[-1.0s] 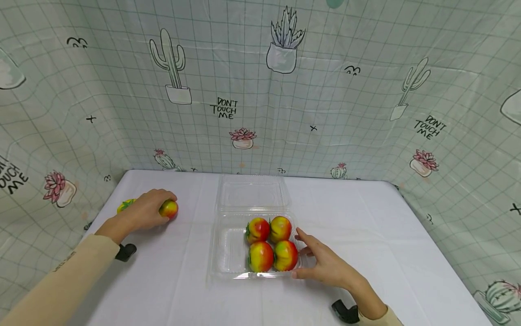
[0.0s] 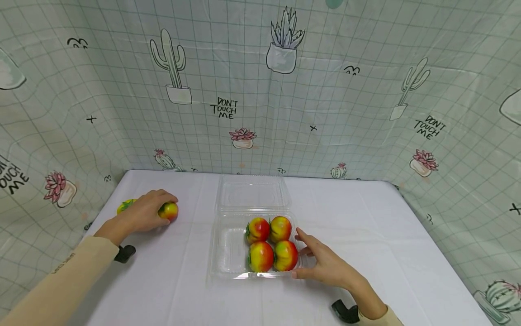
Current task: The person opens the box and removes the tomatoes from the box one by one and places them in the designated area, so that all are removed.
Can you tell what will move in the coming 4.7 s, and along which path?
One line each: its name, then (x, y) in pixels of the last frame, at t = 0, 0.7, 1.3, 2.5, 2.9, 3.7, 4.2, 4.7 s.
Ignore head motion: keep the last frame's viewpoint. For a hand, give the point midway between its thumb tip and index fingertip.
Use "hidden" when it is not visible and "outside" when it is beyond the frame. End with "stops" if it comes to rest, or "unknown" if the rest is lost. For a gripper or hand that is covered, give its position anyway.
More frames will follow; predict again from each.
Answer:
left hand: (178, 211) (179, 210) (183, 207) (233, 224) (249, 240) (263, 253) stops

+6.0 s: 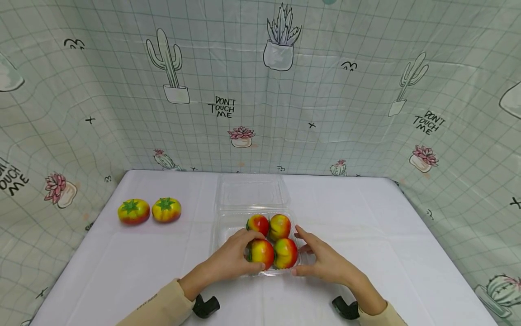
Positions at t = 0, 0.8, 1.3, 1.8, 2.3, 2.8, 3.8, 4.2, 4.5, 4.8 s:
yellow-red tomato: (260, 254) (259, 253) (256, 250) (247, 241) (238, 232) (224, 221) (203, 209) stops
left hand: (267, 251) (266, 251) (263, 247) (254, 237) (245, 229) (232, 218) (212, 207) (210, 207) stops

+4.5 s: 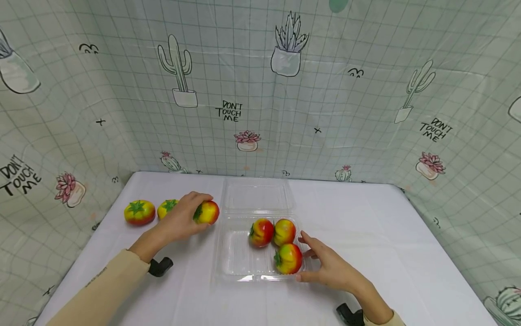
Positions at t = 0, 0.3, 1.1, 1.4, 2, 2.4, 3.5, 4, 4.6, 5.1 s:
left hand: (214, 211) (212, 210) (212, 212) (212, 211) (213, 212) (215, 211) (227, 212) (244, 223) (256, 227) (263, 228)

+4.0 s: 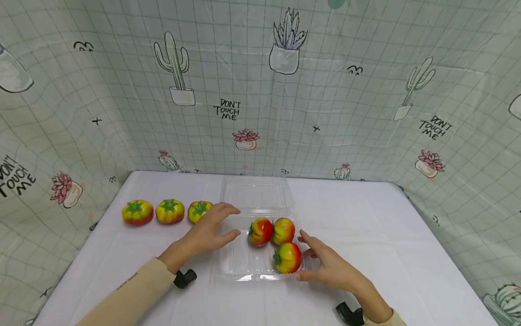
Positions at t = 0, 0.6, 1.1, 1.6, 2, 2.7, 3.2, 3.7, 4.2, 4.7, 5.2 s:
yellow-red tomato: (260, 232) (260, 232) (260, 232) (261, 231) (261, 231) (261, 233) (261, 233) (258, 232) (254, 233) (246, 234) (235, 234)
left hand: (243, 222) (255, 227) (262, 228) (266, 229) (267, 231) (267, 233) (267, 232) (264, 231) (259, 232) (252, 233) (241, 233)

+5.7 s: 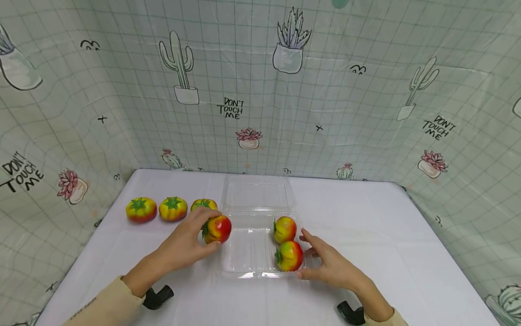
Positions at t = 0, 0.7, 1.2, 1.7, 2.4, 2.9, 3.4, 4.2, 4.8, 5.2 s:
yellow-red tomato: (217, 229) (185, 229) (166, 227) (151, 226) (139, 227) (136, 229) stops
left hand: (224, 228) (193, 228) (176, 225) (162, 223) (149, 226) (146, 229) (145, 228) (150, 226) (166, 224) (175, 222)

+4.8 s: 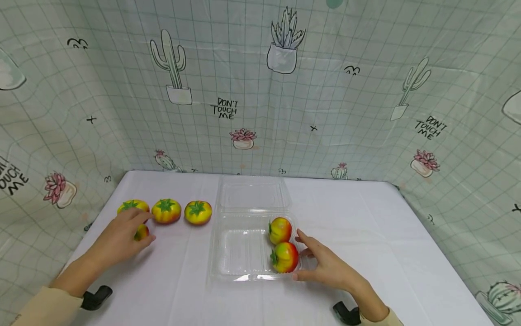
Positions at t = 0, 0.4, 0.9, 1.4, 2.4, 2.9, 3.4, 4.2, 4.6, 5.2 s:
left hand: (159, 226) (169, 225) (194, 227) (217, 229) (264, 246) (279, 250) (287, 251) (291, 253) stops

